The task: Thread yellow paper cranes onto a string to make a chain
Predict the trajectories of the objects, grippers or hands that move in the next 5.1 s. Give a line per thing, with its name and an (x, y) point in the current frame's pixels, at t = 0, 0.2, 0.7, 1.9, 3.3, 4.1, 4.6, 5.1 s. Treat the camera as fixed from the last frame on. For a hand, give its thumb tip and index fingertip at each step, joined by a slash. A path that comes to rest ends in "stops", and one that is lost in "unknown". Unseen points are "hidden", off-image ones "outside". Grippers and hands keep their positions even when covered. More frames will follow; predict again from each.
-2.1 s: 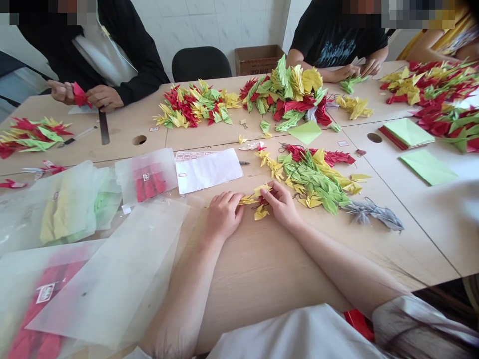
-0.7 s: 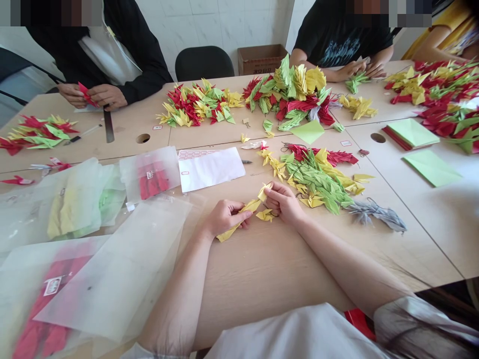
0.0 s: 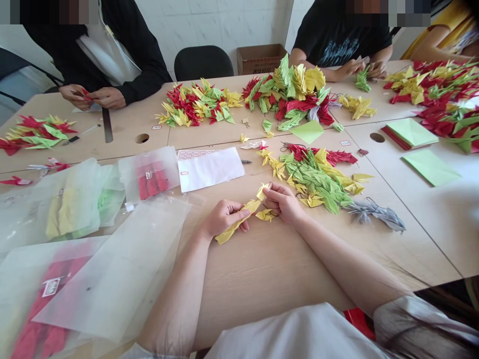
chain of yellow paper cranes on a string: (242, 216) (242, 216) (242, 215) (240, 215) (236, 223) (237, 223) (234, 223) (232, 227)
left hand: (252, 212)/(250, 224) (252, 211)/(249, 223) (253, 210)/(252, 220) (253, 208)/(252, 218) (246, 198)/(252, 212) (243, 198)/(256, 209) stops
right hand: (264, 189)/(271, 196) (264, 189)/(271, 196) (263, 189)/(270, 195) (260, 191)/(268, 205) (263, 197)/(261, 195) (265, 202)/(261, 202) (264, 206)/(261, 203) (257, 210)/(255, 212)

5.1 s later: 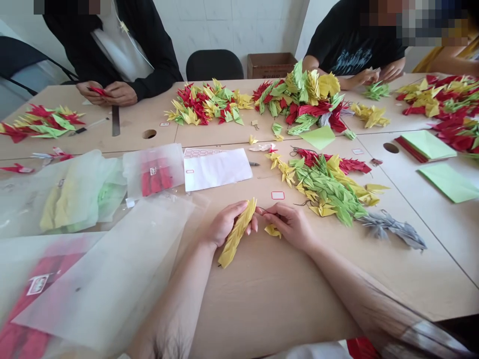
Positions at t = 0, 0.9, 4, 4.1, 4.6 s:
chain of yellow paper cranes on a string: (238, 232) (237, 238) hidden (208, 231) (208, 231)
single yellow paper crane: (272, 231) (272, 231) (272, 231) (272, 231) (276, 221)
left hand: (248, 203)/(261, 214) (260, 216)/(254, 224) (247, 210)/(248, 195) (262, 218)/(261, 213) (259, 213)/(261, 211)
right hand: (266, 216)/(262, 218) (278, 200)/(271, 192) (330, 272)/(326, 271) (303, 232)/(296, 236) (270, 208)/(276, 214)

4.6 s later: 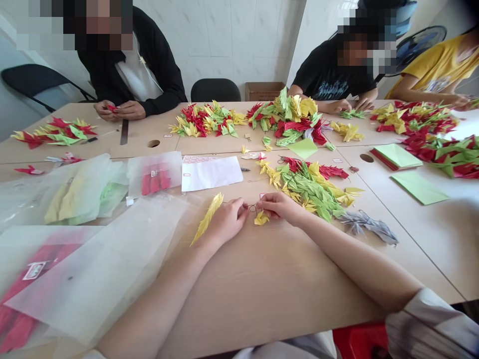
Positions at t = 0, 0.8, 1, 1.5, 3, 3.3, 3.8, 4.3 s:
single yellow paper crane: (261, 217) (256, 195) (251, 199) (251, 196) (253, 197) (254, 196) (254, 199) (255, 202)
left hand: (247, 211)/(249, 210) (249, 213)/(249, 189) (246, 208)/(253, 191) (258, 203)/(261, 204) (253, 205)/(254, 210) (255, 204)/(255, 208) (250, 201)/(249, 208) (254, 204)/(253, 210)
right hand: (255, 204)/(262, 211) (266, 189)/(267, 193) (263, 191)/(266, 193) (262, 193)/(263, 199) (250, 205)/(251, 201) (252, 201)/(258, 205) (251, 202)/(252, 201) (257, 197)/(256, 204)

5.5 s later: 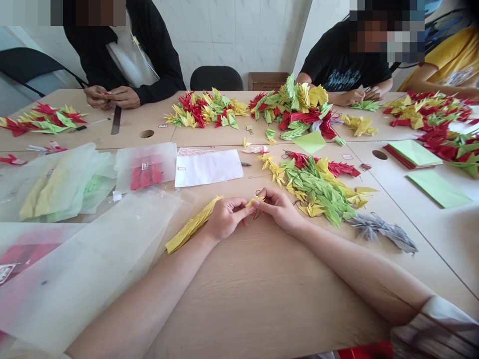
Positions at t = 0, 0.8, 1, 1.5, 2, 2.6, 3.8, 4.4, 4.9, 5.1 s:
chain of yellow paper cranes on a string: (193, 225) (193, 225) (193, 225) (192, 217) (197, 215) (246, 201) (235, 229) stops
single yellow paper crane: (254, 201) (250, 194) (250, 194) (249, 192) (253, 201) (274, 176) (264, 187) (262, 189) stops
left hand: (256, 207)/(253, 218) (248, 198)/(247, 207) (251, 201)/(251, 205) (245, 198)/(248, 205) (248, 203)/(252, 204) (252, 201)/(248, 210) (251, 202)/(259, 214) (256, 212)/(256, 224) stops
right hand: (252, 202)/(257, 205) (273, 185)/(269, 184) (270, 194)/(273, 179) (277, 184)/(278, 182) (258, 202)/(256, 198) (276, 174)/(281, 179) (267, 184)/(268, 191) (266, 187)/(267, 193) (264, 188)/(266, 195) (263, 190)/(266, 197)

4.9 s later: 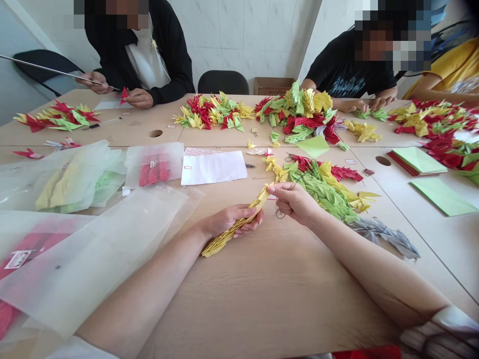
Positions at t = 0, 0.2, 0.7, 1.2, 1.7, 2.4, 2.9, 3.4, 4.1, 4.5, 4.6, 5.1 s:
chain of yellow paper cranes on a string: (235, 226) (235, 226) (234, 227) (234, 227) (239, 219) (233, 225) (233, 226) (237, 220) (245, 212) (237, 213) stops
left hand: (259, 209)/(257, 225) (259, 208)/(256, 224) (260, 210)/(256, 222) (261, 216)/(265, 216) (255, 211)/(268, 207) (254, 198)/(259, 210) (255, 200)/(257, 216) (250, 191)/(260, 210) (254, 193)/(255, 218) (241, 193)/(238, 185) (239, 214)/(235, 197) (222, 218)/(220, 210)
right hand: (268, 188)/(270, 195) (267, 190)/(270, 197) (266, 192)/(266, 198) (264, 191)/(267, 201) (268, 183)/(274, 196) (261, 198)/(262, 204) (273, 182)/(274, 187) (277, 175)/(278, 179) (282, 174)/(282, 178) (274, 195)/(269, 187) (262, 203)/(254, 190) (253, 212)/(248, 203)

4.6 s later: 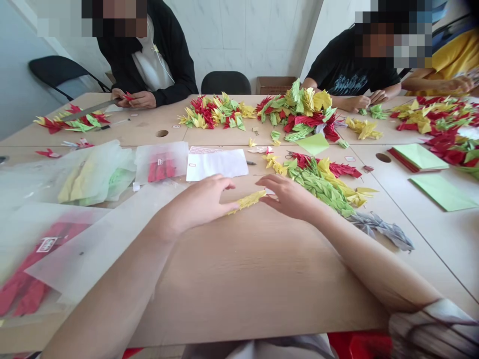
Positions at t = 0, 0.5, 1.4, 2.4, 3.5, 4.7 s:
chain of yellow paper cranes on a string: (245, 201) (237, 203) (237, 205) (236, 205) (244, 203) (238, 203)
left hand: (240, 206)/(237, 192) (225, 211)/(223, 205) (228, 210)/(229, 203) (233, 233)/(235, 207) (219, 220)/(232, 202) (222, 210)/(224, 203)
right hand: (262, 197)/(255, 186) (253, 206)/(249, 199) (246, 213)/(241, 199) (236, 237)/(233, 206) (254, 215)/(246, 194) (255, 207)/(251, 196)

